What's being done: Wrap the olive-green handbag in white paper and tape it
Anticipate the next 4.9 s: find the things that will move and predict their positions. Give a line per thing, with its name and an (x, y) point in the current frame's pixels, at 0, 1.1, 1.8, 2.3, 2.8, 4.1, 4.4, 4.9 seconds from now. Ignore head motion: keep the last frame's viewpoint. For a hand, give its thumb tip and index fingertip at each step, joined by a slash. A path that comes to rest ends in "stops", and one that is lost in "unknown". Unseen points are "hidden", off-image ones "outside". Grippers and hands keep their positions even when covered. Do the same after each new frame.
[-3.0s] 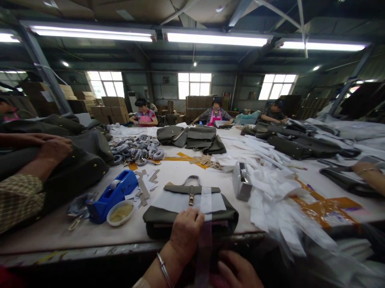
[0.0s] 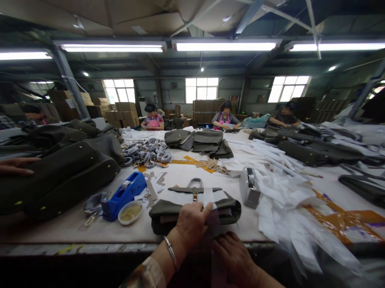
long white paper strip: (212, 214) (210, 211) (210, 209) (210, 210) (210, 220) (210, 222) (210, 223) (209, 220)
left hand: (204, 224)/(212, 205) (215, 245)/(211, 221) (206, 224)/(209, 229) (208, 239)/(213, 230) (208, 235)/(214, 230) (208, 231)/(213, 228) (208, 232)/(213, 229) (206, 241)/(213, 231)
right hand: (219, 252)/(210, 244) (210, 228)/(208, 229) (207, 222)/(213, 226) (209, 228)/(212, 235) (216, 257)/(215, 264) (213, 263)/(215, 275) (214, 257)/(216, 268) (218, 253)/(216, 258)

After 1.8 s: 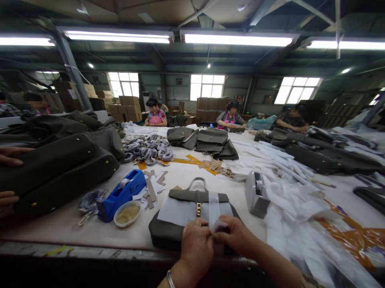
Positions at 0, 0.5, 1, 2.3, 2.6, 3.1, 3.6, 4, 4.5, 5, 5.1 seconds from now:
long white paper strip: (215, 218) (215, 219) (215, 232) (215, 234) (215, 235) (214, 232) (213, 223) stops
left hand: (210, 235)/(214, 241) (212, 251)/(218, 242) (212, 248)/(219, 243) (213, 245)/(218, 241) (213, 246)/(218, 242) (210, 255)/(218, 244) (212, 251)/(218, 243) (208, 246)/(215, 243) (211, 243)/(217, 231) (216, 240)/(218, 232) (215, 234)/(216, 236)
right hand: (212, 234)/(218, 239) (215, 242)/(218, 250) (223, 279)/(220, 287) (219, 286)/outside (221, 281)/outside (226, 278)/(223, 281) (227, 241)/(227, 252) (214, 211)/(220, 219) (213, 212)/(214, 215) (213, 210)/(214, 213) (214, 208)/(214, 211)

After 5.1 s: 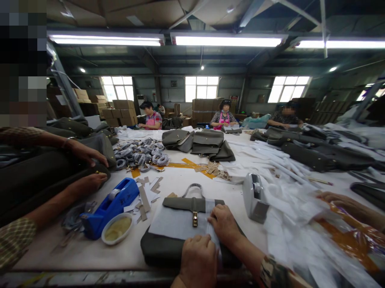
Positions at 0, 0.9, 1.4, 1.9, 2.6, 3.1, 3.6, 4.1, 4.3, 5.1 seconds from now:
long white paper strip: (212, 232) (214, 229) (212, 227) (212, 222) (213, 226) (214, 236) (214, 236) (213, 228) (213, 227) (212, 225)
piece of clear tape: hidden hidden hidden hidden (233, 217) (207, 217) (204, 215) (211, 211) hidden hidden
left hand: (213, 248)/(214, 250) (212, 236)/(215, 229) (209, 236)/(214, 229) (206, 234)/(213, 228) (210, 237)/(216, 230) (209, 236)/(215, 230) (211, 236)/(215, 231) (212, 238)/(216, 228) (212, 238)/(215, 231) (207, 236)/(214, 229)
right hand: (211, 217)/(212, 220) (220, 215)/(213, 211) (250, 194)/(247, 189) unknown

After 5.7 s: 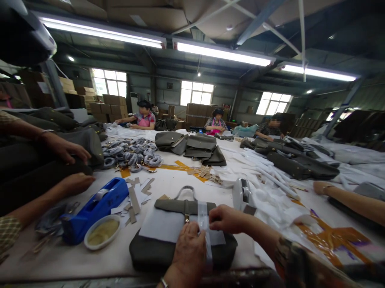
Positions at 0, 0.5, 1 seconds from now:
long white paper strip: (205, 230) (206, 234) (207, 237)
piece of clear tape: (208, 223) (199, 217) (199, 221)
right hand: (213, 231)/(214, 230) (192, 202)/(198, 205) (197, 225)/(198, 212)

